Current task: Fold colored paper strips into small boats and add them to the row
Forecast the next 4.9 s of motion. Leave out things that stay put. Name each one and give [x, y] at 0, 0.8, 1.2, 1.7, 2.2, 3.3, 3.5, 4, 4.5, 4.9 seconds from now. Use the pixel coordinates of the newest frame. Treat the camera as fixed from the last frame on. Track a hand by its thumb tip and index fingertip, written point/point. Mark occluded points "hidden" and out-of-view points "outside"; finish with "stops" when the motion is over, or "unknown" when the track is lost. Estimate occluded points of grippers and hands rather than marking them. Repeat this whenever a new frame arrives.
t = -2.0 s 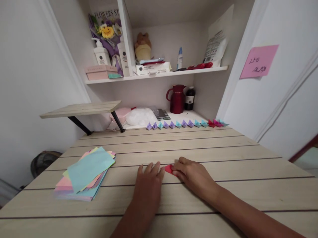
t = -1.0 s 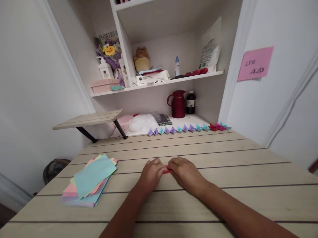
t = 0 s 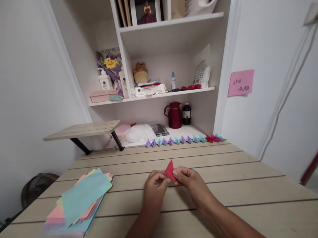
red folded paper: [170, 171] [168, 177] [168, 177] [167, 178] [167, 183] [174, 192] [173, 193] [170, 197] [171, 191] [171, 191]
left hand: [168, 180]/[167, 184] [169, 181]/[167, 183] [167, 179]/[165, 183] [164, 180]/[163, 184] [163, 180]/[166, 187] [169, 185]/[176, 187] [170, 184]/[173, 184] [171, 185]/[172, 189] [168, 182]/[171, 185] [168, 183]/[169, 185]
right hand: [172, 170]/[175, 181] [170, 178]/[174, 186] [169, 178]/[174, 186] [170, 181]/[172, 187] [171, 186]/[166, 174] [176, 188]/[170, 190] [178, 188]/[171, 196] [174, 192]/[165, 192] [177, 176]/[170, 201] [167, 196]/[171, 202]

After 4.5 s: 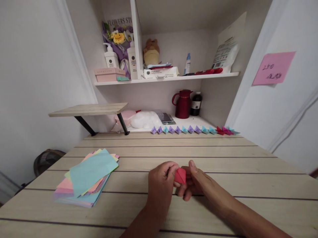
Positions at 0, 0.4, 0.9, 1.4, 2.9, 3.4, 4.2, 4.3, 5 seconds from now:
red folded paper: [180, 176] [180, 175] [180, 170] [184, 172] [182, 173] [172, 163] [183, 171] [185, 168] [176, 170]
left hand: [177, 167]/[180, 170] [177, 168]/[178, 170] [183, 170]/[182, 173] [184, 172]/[188, 173] [182, 170]/[181, 158] [168, 161]/[168, 165] [180, 171]/[176, 174] [180, 172]/[177, 175] [162, 166]/[165, 163]
right hand: [189, 162]/[178, 185] [177, 180]/[180, 186] [178, 177]/[184, 185] [181, 174]/[187, 187] [189, 173]/[187, 187] [191, 158]/[184, 162] [179, 178]/[182, 181] [182, 173]/[181, 170] [185, 173]/[178, 160]

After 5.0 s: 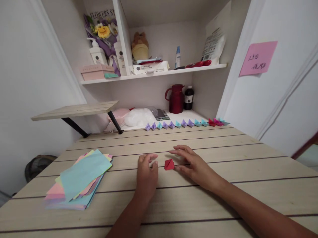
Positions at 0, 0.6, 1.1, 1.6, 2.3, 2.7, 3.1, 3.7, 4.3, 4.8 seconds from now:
red folded paper: [169, 165] [173, 162] [171, 163] [173, 165] [173, 170] [174, 169] [173, 169] [177, 179] [171, 168] [173, 168]
left hand: [155, 162]/[158, 158] [170, 175]/[169, 161] [167, 162]/[169, 164] [166, 165]/[168, 161] [168, 168]/[173, 168] [168, 168]/[172, 173] [167, 170]/[171, 173] [165, 164]/[166, 167] [171, 172]/[171, 176] [173, 171]/[173, 175]
right hand: [178, 166]/[170, 154] [175, 159]/[176, 167] [174, 165]/[174, 165] [177, 163]/[176, 168] [177, 166]/[174, 170] [178, 166]/[175, 171] [176, 169]/[174, 170] [184, 163]/[177, 161] [179, 172]/[174, 172] [179, 164]/[176, 167]

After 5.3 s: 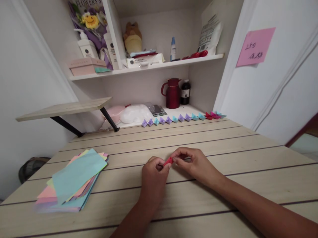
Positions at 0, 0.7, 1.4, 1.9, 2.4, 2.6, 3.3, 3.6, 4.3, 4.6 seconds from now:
left hand: [168, 165]/[168, 170] [169, 165]/[170, 171] [167, 162]/[170, 165] [167, 165]/[169, 168] [166, 166]/[170, 169] [164, 166]/[167, 167] [163, 166]/[164, 165] [163, 166]/[165, 166] [166, 170]/[169, 169] [172, 169]/[173, 162]
right hand: [175, 160]/[170, 161] [177, 161]/[174, 164] [174, 161]/[174, 165] [173, 162]/[174, 166] [176, 162]/[175, 166] [179, 159]/[177, 164] [177, 163]/[173, 158] [177, 166]/[171, 162] [179, 166]/[170, 162] [180, 166]/[169, 159]

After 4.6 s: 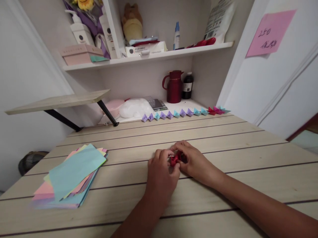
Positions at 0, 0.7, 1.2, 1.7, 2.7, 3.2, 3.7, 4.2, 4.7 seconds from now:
red folded paper: [174, 160] [176, 162] [179, 165] [180, 166] [179, 163] [182, 164] [185, 163] stops
left hand: [173, 165]/[174, 158] [172, 166]/[175, 164] [172, 168]/[175, 165] [172, 166]/[178, 165] [174, 167]/[176, 165] [175, 167]/[179, 166] [178, 168]/[181, 168] [177, 166]/[181, 167] [177, 166]/[184, 167]
right hand: [181, 162]/[170, 155] [183, 160]/[174, 160] [184, 163]/[180, 163] [185, 165]/[182, 167] [183, 159]/[180, 163] [184, 159]/[181, 162] [194, 160]/[185, 157] [192, 160]/[191, 164] [192, 161]/[184, 159]

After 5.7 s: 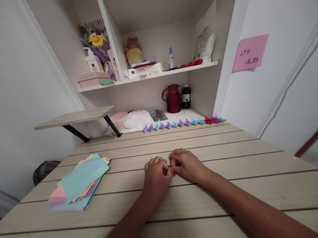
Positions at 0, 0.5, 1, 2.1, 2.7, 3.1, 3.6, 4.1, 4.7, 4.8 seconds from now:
red folded paper: [171, 172] [173, 172] [173, 173] [170, 169] [170, 169] [171, 169] [171, 170] [170, 166] stops
right hand: [173, 168]/[174, 169] [174, 168]/[175, 170] [173, 168]/[174, 169] [178, 166]/[169, 165] [177, 167]/[168, 165] [176, 167]/[173, 168] [174, 166]/[171, 169] [174, 163]/[175, 170] [172, 167]/[177, 165] [172, 167]/[174, 161]

